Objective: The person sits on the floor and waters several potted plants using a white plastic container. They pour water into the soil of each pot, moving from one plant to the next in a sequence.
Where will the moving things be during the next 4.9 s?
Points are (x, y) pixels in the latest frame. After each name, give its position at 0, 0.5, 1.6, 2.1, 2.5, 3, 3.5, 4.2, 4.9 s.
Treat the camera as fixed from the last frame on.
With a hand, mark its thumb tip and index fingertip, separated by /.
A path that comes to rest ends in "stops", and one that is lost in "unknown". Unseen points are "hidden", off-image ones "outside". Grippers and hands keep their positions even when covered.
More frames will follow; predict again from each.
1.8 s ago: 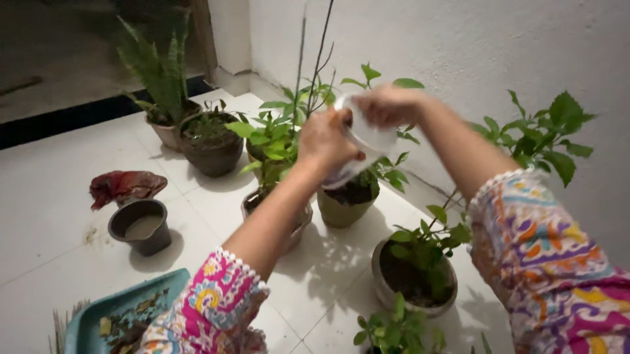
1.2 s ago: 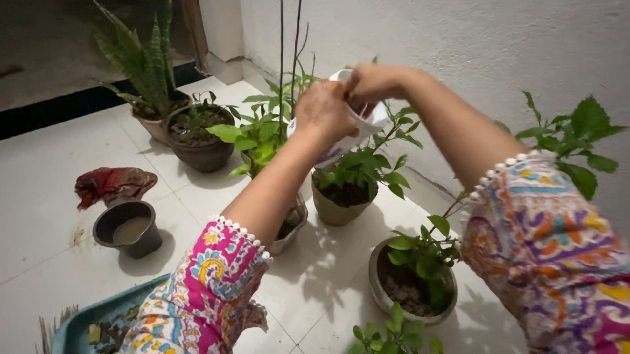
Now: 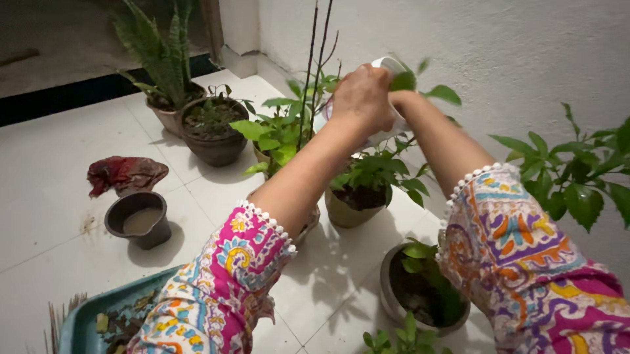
white plastic container: (366, 106) (344, 98) outside outside hidden hidden hidden hidden hidden
left hand: (380, 110)/(382, 91) (355, 112)/(353, 86) (351, 6)/outside unknown
right hand: (362, 105)/(362, 98) (380, 84)/(374, 83) (410, 41)/(409, 27) unknown

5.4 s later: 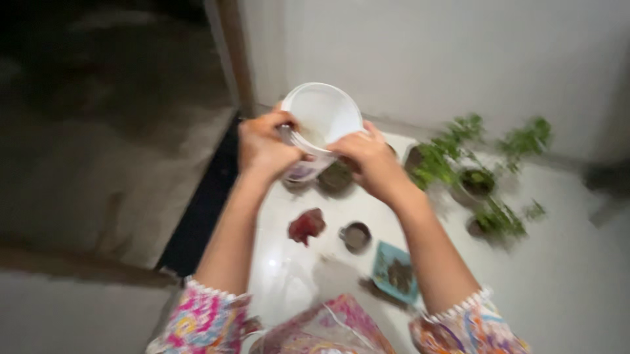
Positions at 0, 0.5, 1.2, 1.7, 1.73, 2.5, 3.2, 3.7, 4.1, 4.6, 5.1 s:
white plastic container: (318, 126) (391, 150) (503, 164) (568, 155) (572, 155) outside (600, 170) (517, 165) (380, 161) (358, 148) (336, 125)
left hand: (313, 154)/(296, 127) (372, 168)/(368, 147) (485, 180)/(484, 159) (545, 176)/(545, 149) (549, 176)/(547, 149) (619, 167)/(623, 143) (570, 176)/(570, 154) (500, 197)/(491, 169) (373, 192)/(364, 174) (347, 174)/(339, 156) (324, 148)/(320, 133)
right hand: (344, 165)/(333, 152) (401, 187)/(391, 175) (514, 198)/(507, 190) (585, 189)/(576, 180) (591, 188)/(581, 180) outside outside (604, 165)/(586, 158) (512, 141)/(502, 132) (495, 178)/(497, 169) (403, 130)/(402, 118)

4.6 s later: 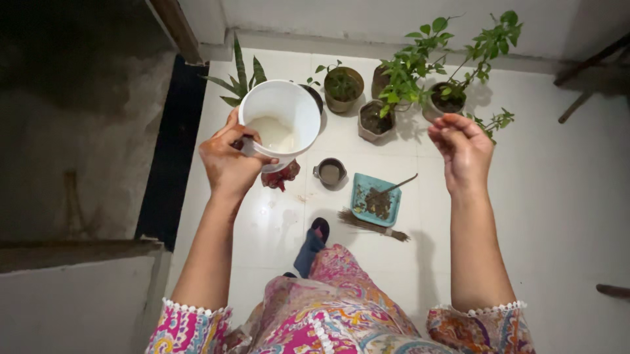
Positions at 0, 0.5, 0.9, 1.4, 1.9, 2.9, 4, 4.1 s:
white plastic container: (279, 123) (253, 92) (268, 135) (258, 147) (260, 116) (298, 17) (285, 6) (286, 6)
left hand: (272, 156)/(257, 138) (246, 123)/(235, 107) (255, 157)/(254, 145) (246, 171)/(253, 159) (248, 135)/(256, 128) (288, 38)/(281, 22) (276, 31)/(269, 14) (277, 30)/(270, 13)
right hand: (443, 129)/(444, 118) (335, 86)/(333, 71) (282, 145)/(277, 138) (289, 147)/(283, 149) (295, 121)/(291, 122) (335, 10)/(342, 13) outside/(338, 8) outside/(335, 9)

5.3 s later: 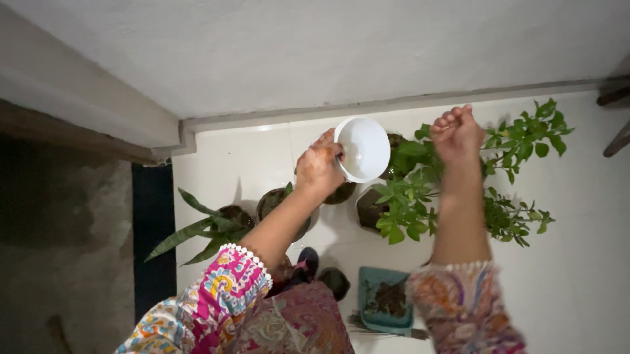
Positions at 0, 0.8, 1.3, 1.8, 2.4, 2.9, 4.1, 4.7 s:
white plastic container: (356, 150) (367, 156) (373, 165) (387, 155) (351, 150) (325, 154) (321, 167) (301, 175)
left hand: (344, 166)/(339, 161) (351, 166)/(354, 159) (349, 188)/(362, 178) (372, 175)/(367, 165) (336, 176)/(330, 161) (314, 179)/(305, 166) (295, 187)/(297, 180) (292, 192)/(285, 182)
right hand: (462, 111)/(455, 119) (428, 141)/(426, 130) (373, 148)/(367, 142) (437, 124)/(445, 133) (521, 131)/(508, 126) (524, 133)/(522, 130) (387, 155)/(372, 149) (303, 150)/(316, 161)

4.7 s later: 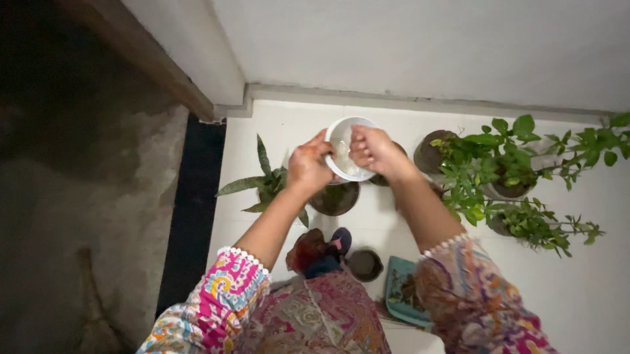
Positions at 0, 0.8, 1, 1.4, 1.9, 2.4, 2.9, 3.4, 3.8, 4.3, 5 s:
white plastic container: (350, 150) (285, 157) (320, 162) (350, 163) (286, 148) (280, 157) (345, 161) (293, 149) (270, 153) (276, 156) (296, 155)
left hand: (338, 166)/(333, 154) (275, 174)/(269, 167) (311, 185)/(302, 175) (338, 182)/(334, 164) (281, 170)/(271, 163) (271, 179)/(264, 170) (333, 181)/(323, 164) (287, 175)/(278, 164) (267, 180)/(255, 168) (272, 185)/(260, 172) (288, 183)/(274, 164)
right hand: (353, 128)/(365, 141) (368, 146)/(363, 152) (340, 149)/(333, 155) (337, 157)/(341, 163) (357, 157)/(357, 165) (363, 142)/(352, 138) (329, 160)/(333, 161) (355, 140)/(365, 161) (364, 135)/(372, 154) (366, 145)/(365, 155) (325, 185)/(318, 174)

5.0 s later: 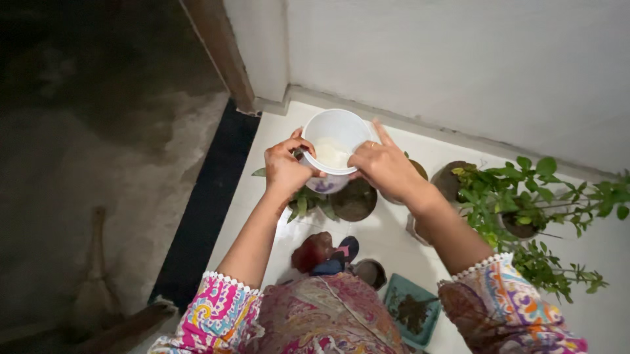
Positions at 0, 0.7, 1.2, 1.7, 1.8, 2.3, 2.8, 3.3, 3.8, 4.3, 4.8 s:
white plastic container: (335, 148) (356, 192) (362, 197) (352, 195) (350, 195) (353, 198) (352, 200) (356, 199) (357, 193) (355, 186) (348, 182)
left hand: (321, 173)/(313, 154) (324, 170)/(321, 163) (326, 174)/(326, 172) (319, 171)/(317, 169) (313, 168)/(319, 165) (318, 177)/(323, 173) (321, 171)/(317, 169) (316, 178)/(313, 176) (317, 173)/(316, 172) (316, 168)/(317, 171) (312, 158)/(309, 159)
right hand: (356, 176)/(352, 166) (352, 208)/(330, 200) (364, 220)/(342, 209) (348, 214)/(329, 207) (347, 215)/(325, 208) (348, 219)/(332, 213) (352, 226)/(337, 219) (342, 225)/(337, 218) (339, 217)/(336, 211) (334, 213)/(333, 206) (332, 206)/(330, 202)

